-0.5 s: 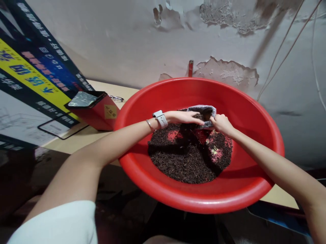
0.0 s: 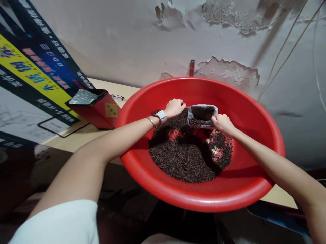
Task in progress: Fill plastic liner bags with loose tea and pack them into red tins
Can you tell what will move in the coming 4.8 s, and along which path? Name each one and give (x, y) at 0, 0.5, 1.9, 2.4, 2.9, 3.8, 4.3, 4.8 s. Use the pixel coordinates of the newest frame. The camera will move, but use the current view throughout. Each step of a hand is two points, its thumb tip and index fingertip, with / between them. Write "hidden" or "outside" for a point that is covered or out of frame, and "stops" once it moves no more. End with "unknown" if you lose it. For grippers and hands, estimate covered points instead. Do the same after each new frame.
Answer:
left hand: (186, 106)/(183, 109) (200, 155)/(201, 144) unknown
right hand: (213, 117)/(214, 122) (214, 116)/(214, 121) (214, 118)/(214, 123) (217, 118)/(213, 124) (219, 118)/(214, 124) (211, 121)/(209, 129) stops

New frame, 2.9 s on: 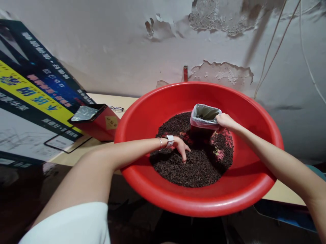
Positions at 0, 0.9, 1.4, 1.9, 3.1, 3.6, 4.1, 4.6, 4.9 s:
red tin with plastic liner: (204, 123) (198, 125) (198, 126) (197, 125) (197, 126) (196, 127) (197, 120) (198, 127) (196, 126)
left hand: (186, 163)/(191, 155) (177, 114)/(175, 110) unknown
right hand: (217, 119)/(212, 125) (209, 122)/(208, 131) stops

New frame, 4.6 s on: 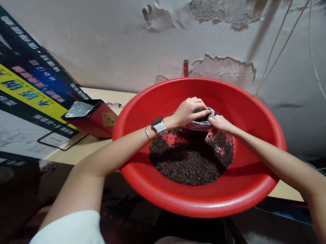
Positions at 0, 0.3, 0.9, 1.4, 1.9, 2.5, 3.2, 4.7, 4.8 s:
left hand: (210, 114)/(208, 116) (203, 170)/(209, 152) (199, 181)/(208, 167) (213, 135)/(219, 130) (217, 131)/(213, 133) (218, 164)/(216, 151) (206, 121)/(209, 117) (180, 102)/(181, 101) (180, 102)/(181, 101)

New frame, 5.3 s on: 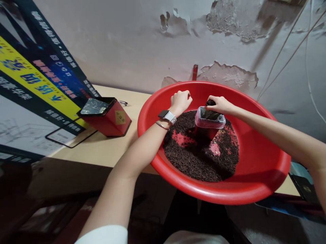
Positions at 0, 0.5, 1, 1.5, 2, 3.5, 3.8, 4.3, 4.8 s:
left hand: (189, 97)/(189, 96) (193, 103)/(194, 100) (203, 121)/(201, 120) (200, 121)/(202, 111) stops
right hand: (205, 108)/(206, 106) (196, 163)/(197, 152) (197, 165)/(197, 157) (205, 101)/(206, 101) (212, 161)/(215, 157) (201, 131)/(206, 134) (196, 153)/(201, 150) unknown

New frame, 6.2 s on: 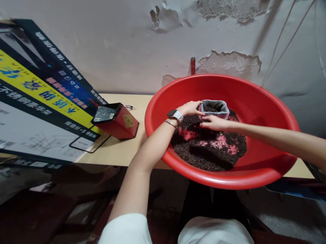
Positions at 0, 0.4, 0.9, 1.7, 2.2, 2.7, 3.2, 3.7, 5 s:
left hand: (204, 115)/(203, 103) (204, 115)/(204, 103) (203, 115)/(202, 102) (203, 115)/(199, 103) (203, 115)/(200, 103) (214, 110)/(209, 113) (211, 104)/(210, 102) (193, 105)/(191, 107) (194, 128)/(193, 128)
right hand: (199, 125)/(198, 125) (205, 103)/(207, 102) (215, 152)/(209, 148) (212, 154)/(211, 153) (200, 138)/(203, 142) (211, 109)/(211, 113) (214, 106)/(213, 105) (209, 164)/(200, 149) (208, 111)/(203, 111)

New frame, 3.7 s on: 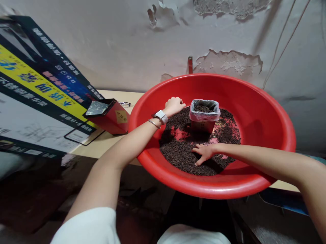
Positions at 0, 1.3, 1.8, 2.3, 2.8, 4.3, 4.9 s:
left hand: (185, 105)/(184, 106) (186, 129)/(185, 128) (186, 152)/(184, 144) (189, 164)/(196, 155) (209, 103)/(207, 98) (206, 114)/(207, 113) (200, 101)/(202, 101)
right hand: (196, 167)/(191, 151) (197, 111)/(193, 111) (201, 111)/(197, 113) (223, 91)/(219, 92) (224, 95)/(219, 96) unknown

